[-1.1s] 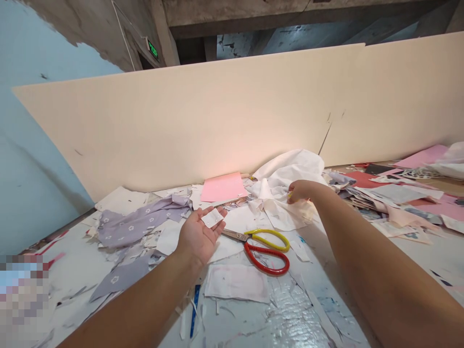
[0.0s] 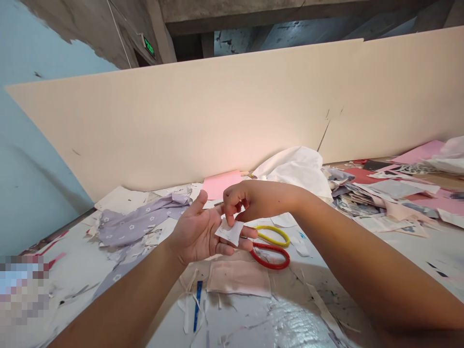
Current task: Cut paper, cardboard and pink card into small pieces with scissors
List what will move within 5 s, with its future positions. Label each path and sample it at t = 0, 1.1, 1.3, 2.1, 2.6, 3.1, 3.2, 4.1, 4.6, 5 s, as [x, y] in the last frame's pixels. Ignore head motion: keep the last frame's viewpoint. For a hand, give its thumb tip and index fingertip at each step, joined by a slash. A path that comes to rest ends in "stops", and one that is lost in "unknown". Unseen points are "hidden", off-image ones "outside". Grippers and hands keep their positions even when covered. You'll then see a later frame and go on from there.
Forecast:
small white fabric piece: [229, 232] [223, 241] [221, 241] [243, 277] [248, 277] [246, 279] [245, 280] [243, 280] hidden hidden
left hand: [212, 192]/[244, 205] [204, 191]/[248, 210] [203, 190]/[249, 210] [217, 228]/[219, 214] [219, 229]/[220, 217] [219, 229]/[221, 218] [219, 229]/[221, 219] [219, 229]/[221, 221] [237, 249]/[240, 241] [243, 286]/[249, 252]
right hand: [241, 220]/[230, 225] [235, 224]/[228, 234] [236, 223]/[228, 233] [254, 265]/[251, 274] [251, 268]/[256, 274] [250, 269]/[254, 275] [249, 269]/[253, 275] [246, 271]/[244, 274] [250, 280]/[248, 263] [258, 287]/[258, 264]

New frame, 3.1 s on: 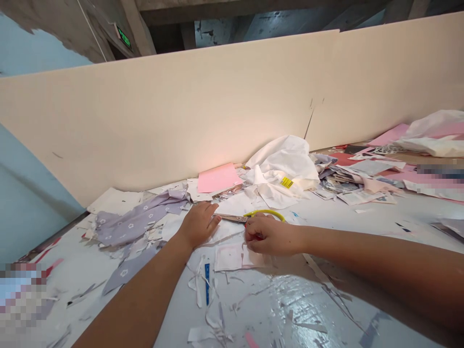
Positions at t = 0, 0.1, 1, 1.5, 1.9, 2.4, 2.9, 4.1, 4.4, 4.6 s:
left hand: [220, 217]/[220, 207] [220, 216]/[220, 208] [220, 216]/[221, 210] [240, 230]/[241, 223] [248, 261]/[250, 231] [248, 259]/[249, 230] [248, 260]/[249, 231] [247, 261]/[246, 233] stops
right hand: [252, 246]/[257, 251] [252, 246]/[255, 251] [248, 249]/[247, 252] [253, 255]/[250, 242] [260, 260]/[260, 240] stops

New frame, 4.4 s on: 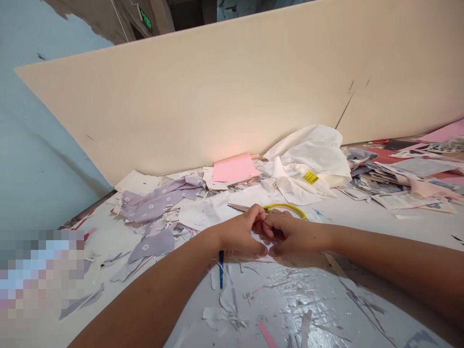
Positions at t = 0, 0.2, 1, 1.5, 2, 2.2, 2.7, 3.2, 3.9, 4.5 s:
pink card with white cardboard backing: [235, 168] [235, 168] [235, 168] [235, 168] [235, 168] [235, 168] [235, 168] [235, 168] [236, 166] [223, 150]
left hand: [264, 254]/[264, 225] [262, 253]/[263, 226] [262, 252]/[264, 225] [257, 246]/[264, 225] [254, 245]/[263, 225] [255, 247]/[264, 226] [259, 250]/[264, 226] [259, 253]/[265, 227] [215, 184]/[209, 181] [196, 155]/[193, 155]
right hand: [276, 252]/[276, 237] [277, 252]/[276, 238] [278, 252]/[276, 238] [278, 245]/[276, 239] [282, 245]/[276, 239] [282, 247]/[275, 240] [282, 253]/[274, 241] [281, 252]/[275, 241] [280, 223]/[285, 218] [278, 222]/[283, 215]

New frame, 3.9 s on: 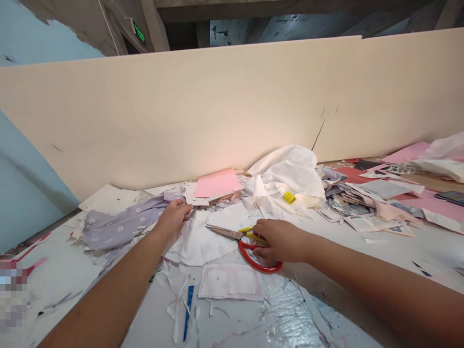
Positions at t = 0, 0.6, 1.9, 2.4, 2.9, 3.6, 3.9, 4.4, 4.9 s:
pink card with white cardboard backing: [217, 185] [204, 167] [215, 196] [224, 207] stops
left hand: [193, 204]/[187, 201] [173, 174]/[171, 173] [191, 192]/[188, 186] [201, 282]/[210, 273] [204, 301]/[211, 282] [200, 307]/[208, 293] [201, 311]/[211, 299] [203, 314]/[210, 301] [203, 312]/[206, 298]
right hand: [256, 251]/[262, 244] [255, 249]/[261, 240] [250, 251]/[261, 241] [241, 263]/[236, 252] [230, 317]/[232, 295] [231, 333]/[227, 303] [229, 342]/[222, 306] [230, 347]/[219, 303] [231, 345]/[226, 301]

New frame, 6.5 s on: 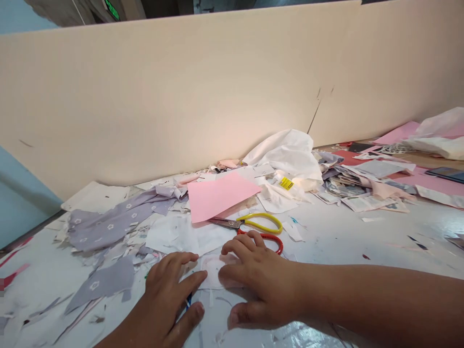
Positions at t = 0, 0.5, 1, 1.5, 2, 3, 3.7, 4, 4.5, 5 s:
left hand: [203, 301]/[206, 275] [204, 304]/[209, 283] [204, 306]/[211, 282] [204, 300]/[207, 278] [204, 300]/[207, 270] [207, 312]/[210, 288] [218, 298]/[228, 274] [232, 295]/[235, 274] [231, 294]/[233, 277] [229, 296]/[232, 290]
right hand: [233, 335]/[227, 285] [236, 338]/[223, 292] [235, 339]/[221, 291] [232, 331]/[229, 288] [231, 324]/[230, 280] [235, 341]/[220, 296] [267, 285]/[253, 264] [270, 297]/[259, 280] [268, 303]/[257, 283] [268, 314]/[255, 289]

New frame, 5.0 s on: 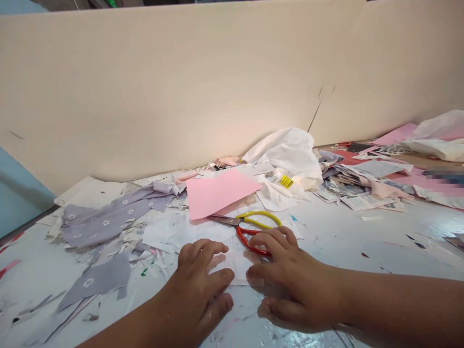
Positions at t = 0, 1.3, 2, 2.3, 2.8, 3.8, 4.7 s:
left hand: [228, 294]/[231, 288] [229, 296]/[231, 290] [230, 297]/[230, 286] [230, 297]/[233, 278] [234, 297]/[235, 274] [228, 300]/[232, 285] [230, 304]/[238, 288]
right hand: [269, 312]/[255, 287] [268, 317]/[254, 287] [264, 306]/[259, 283] [262, 304]/[258, 278] [263, 304]/[254, 269] [264, 305]/[259, 279] [266, 322]/[246, 285]

